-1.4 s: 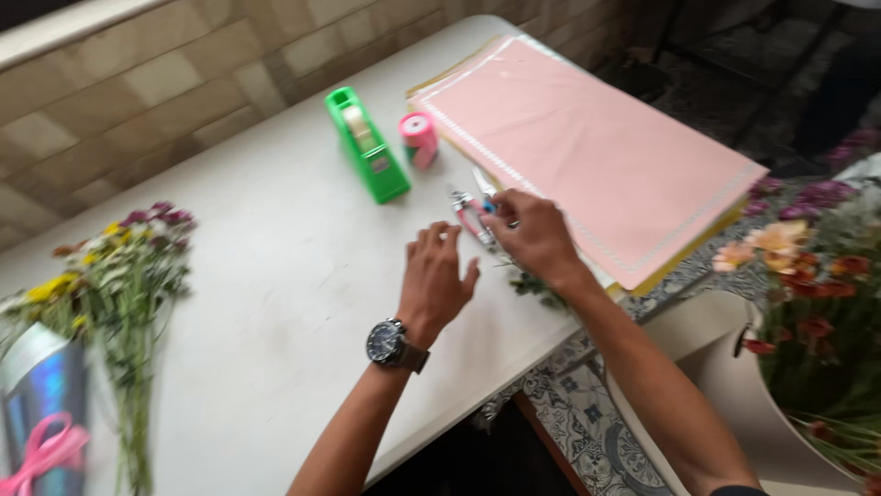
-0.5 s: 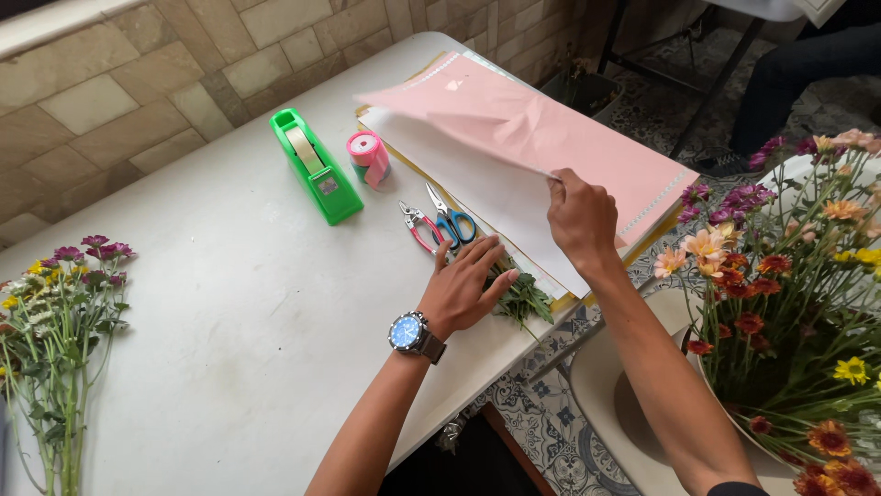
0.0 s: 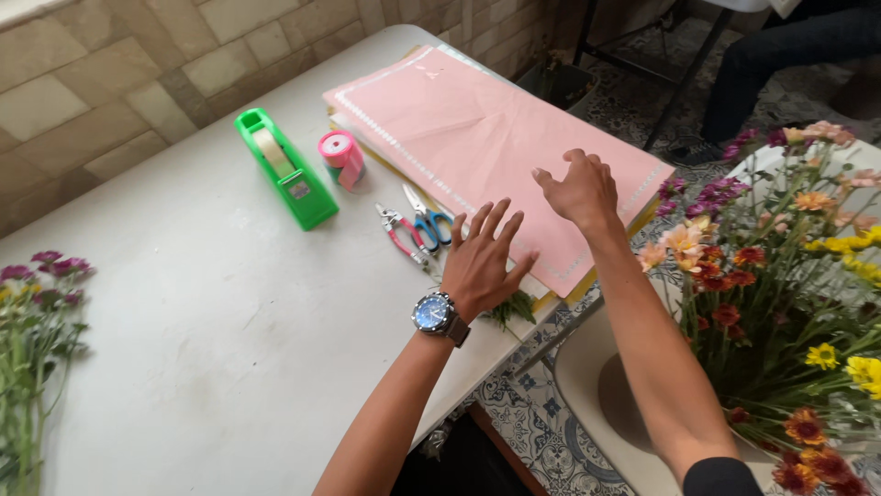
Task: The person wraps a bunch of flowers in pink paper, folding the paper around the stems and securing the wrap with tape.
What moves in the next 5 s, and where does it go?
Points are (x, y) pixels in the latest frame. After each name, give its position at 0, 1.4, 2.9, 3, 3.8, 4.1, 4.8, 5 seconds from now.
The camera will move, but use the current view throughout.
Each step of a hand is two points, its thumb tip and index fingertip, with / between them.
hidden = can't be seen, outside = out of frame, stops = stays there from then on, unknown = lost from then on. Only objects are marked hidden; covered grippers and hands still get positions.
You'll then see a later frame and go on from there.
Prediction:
pink wrapping paper sheet: (498, 154) (433, 176) (197, 332) (188, 329) (233, 320) (240, 332) (236, 357) (241, 374)
left hand: (535, 249)/(522, 213) (419, 179)/(407, 182) (77, 460)/(88, 445) (90, 456)/(91, 441) (231, 393)/(243, 400) (210, 393)/(185, 375) (256, 418)/(225, 380) (264, 430)/(227, 390)
right hand: (536, 171)/(562, 163) (438, 252)/(419, 233) (235, 315)/(247, 260) (232, 323)/(250, 273) (256, 342)/(263, 301) (271, 353)/(261, 313) (304, 281)/(323, 235) (313, 265)/(337, 215)

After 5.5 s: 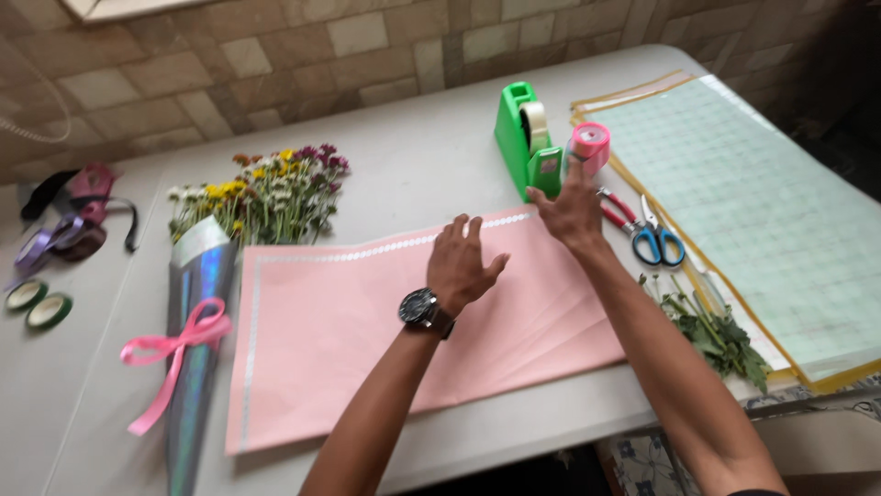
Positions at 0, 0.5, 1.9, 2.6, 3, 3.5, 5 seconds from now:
green tape dispenser: (527, 142) (531, 115) (528, 101) stops
pink ribbon roll: (589, 145) (589, 145) (582, 131) (575, 116) stops
blue-handled scissors: (655, 238) (655, 238) (655, 238) (655, 238) (651, 225) (653, 186) (623, 185)
pink-handled pruning shears: (617, 211) (617, 211) (617, 211) (608, 197) (611, 193) (621, 182) (617, 183)
leafy green stem cuttings: (709, 335) (709, 335) (709, 335) (709, 335) (709, 335) (709, 335) (698, 300)
left hand: (505, 258)/(480, 222) (534, 169)/(519, 153) (586, 184)/(580, 141) (619, 215)/(603, 193) (630, 225)/(628, 202) (634, 218)/(617, 182) (640, 336)/(662, 298)
right hand: (531, 191)/(569, 156) (529, 155)/(554, 145) (584, 151)/(580, 123) (636, 197)/(656, 169) (633, 246)/(669, 224) (636, 197)/(663, 192) (699, 320)/(707, 300)

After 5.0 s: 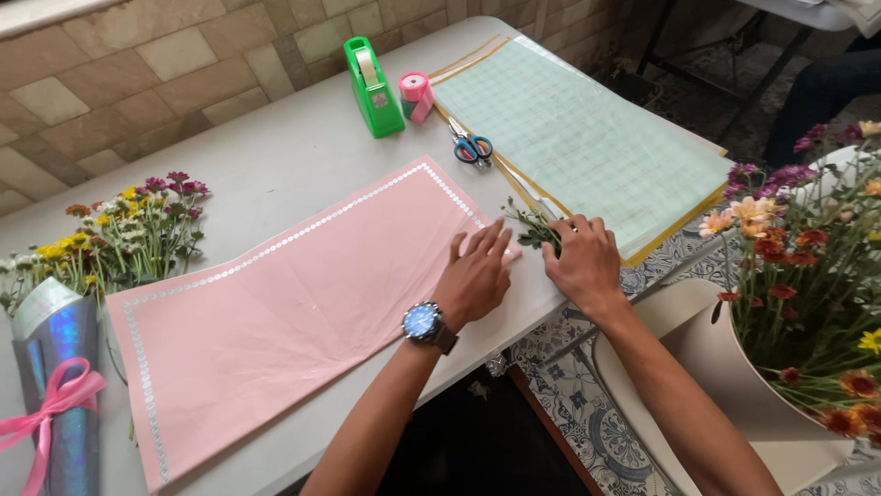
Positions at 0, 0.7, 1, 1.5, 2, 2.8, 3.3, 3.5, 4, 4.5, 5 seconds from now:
pink wrapping paper sheet: (310, 303) (309, 304) (291, 293) (280, 281) (272, 290) (279, 289) (242, 303) stops
loose bunch of mixed flowers: (138, 241) (138, 241) (138, 241) (138, 241) (138, 241) (136, 263) (142, 257) (131, 248) (164, 195) (268, 213) (289, 225)
leafy green stem cuttings: (537, 227) (552, 243) stops
left hand: (502, 272)/(512, 235) (303, 336)/(285, 315) (327, 312)/(296, 292) (341, 303)/(300, 287) (353, 312)/(311, 292) (170, 357)/(121, 357) (149, 354)/(101, 343) (140, 345)/(96, 329) (183, 301)/(153, 277) (316, 305)/(282, 282) (346, 296)/(308, 287)
right hand: (546, 244)/(550, 226) (410, 235)/(431, 207) (393, 217)/(440, 188) (401, 214)/(458, 190) (401, 232)/(419, 177) (374, 280)/(380, 239) (373, 280)/(379, 239) (372, 280)/(378, 239) (336, 286)/(345, 245) (337, 282)/(340, 247) (345, 279)/(341, 247)

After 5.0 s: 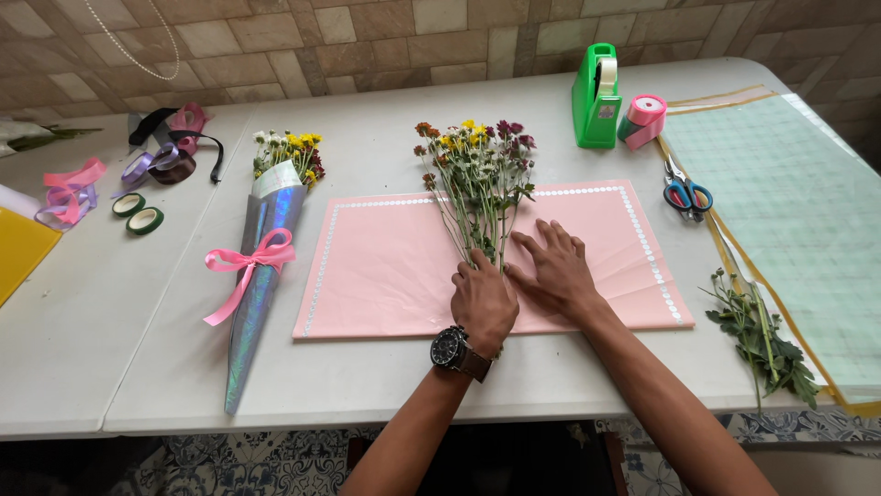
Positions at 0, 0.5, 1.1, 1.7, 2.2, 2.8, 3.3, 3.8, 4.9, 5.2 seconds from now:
pink wrapping paper sheet: (485, 262) (485, 262) (485, 262) (493, 265) (486, 255) (476, 256) (471, 256) (462, 254) (454, 253) (444, 253)
left hand: (505, 282)/(475, 259) (501, 310)/(466, 271) (491, 296)/(462, 259) (504, 292)/(480, 240) (544, 301)/(540, 281) (542, 317)/(535, 312) (522, 300)/(531, 288) (518, 303)/(522, 297) (518, 314)/(516, 311) (506, 308)/(510, 293)
right hand: (506, 266)/(513, 235) (498, 280)/(502, 268) (540, 281)/(545, 265) (622, 323)/(608, 310) (605, 273)/(595, 245) (586, 299)/(577, 290) (575, 264)/(573, 265) (549, 249)/(546, 247) (526, 284)/(533, 284) (563, 285)/(522, 252)

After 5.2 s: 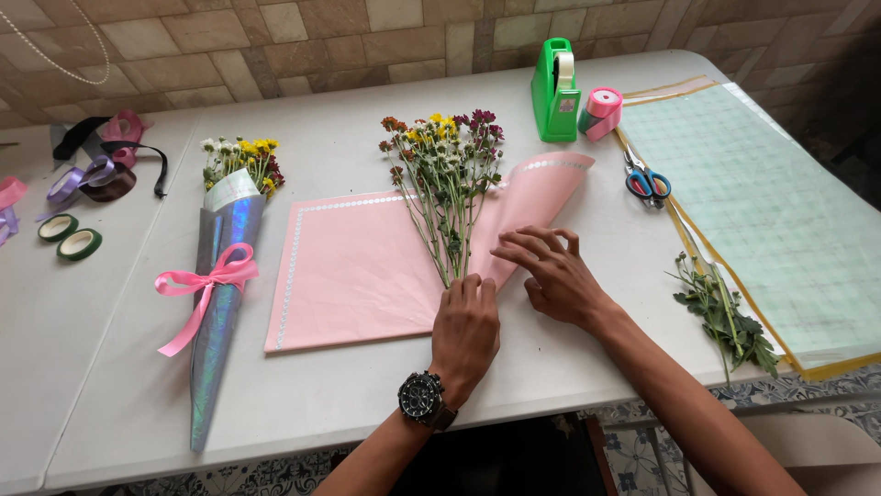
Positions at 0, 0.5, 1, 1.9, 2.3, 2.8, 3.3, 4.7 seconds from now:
left hand: (485, 309)/(488, 294) (497, 308)/(496, 280) (510, 305)/(499, 297) (504, 307)/(505, 292) (516, 296)/(509, 295) (506, 288)/(507, 277) (505, 296)/(499, 292) (486, 315)/(489, 295)
right hand: (540, 282)/(497, 251) (542, 275)/(521, 265) (560, 292)/(551, 276) (526, 249)/(512, 232) (547, 283)/(531, 263) (518, 240)/(515, 244) (504, 244)/(489, 233) (490, 284)/(500, 261)

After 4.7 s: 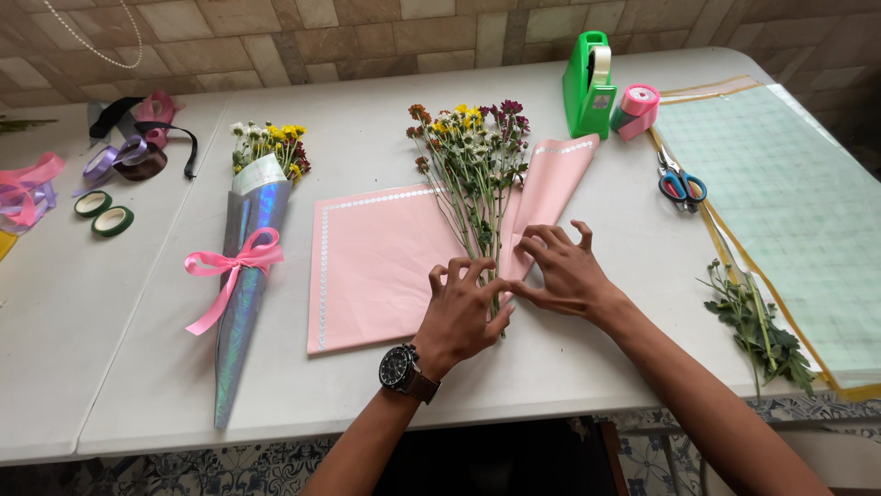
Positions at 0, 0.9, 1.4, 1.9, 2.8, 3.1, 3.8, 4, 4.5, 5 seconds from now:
pink wrapping paper sheet: (438, 262) (437, 273) (429, 286) (437, 285) stops
loose bunch of mixed flowers: (472, 186) (477, 197) (477, 203) (474, 214) stops
left hand: (507, 311)/(511, 291) (505, 351)/(489, 340) (522, 346)/(504, 334) (567, 367)/(513, 305) (601, 377)/(516, 287) (599, 377)/(518, 291) (597, 384)/(518, 294) (597, 385)/(517, 292) (598, 380)/(519, 288) (613, 367)/(535, 269)
right hand: (512, 280)/(523, 257) (497, 318)/(523, 279) (498, 314)/(520, 297) (538, 319)/(514, 287) (556, 300)/(516, 288) (566, 270)/(528, 265) (623, 204)/(589, 194) (623, 197)/(597, 188) (629, 205)/(618, 184) (563, 280)/(539, 277)

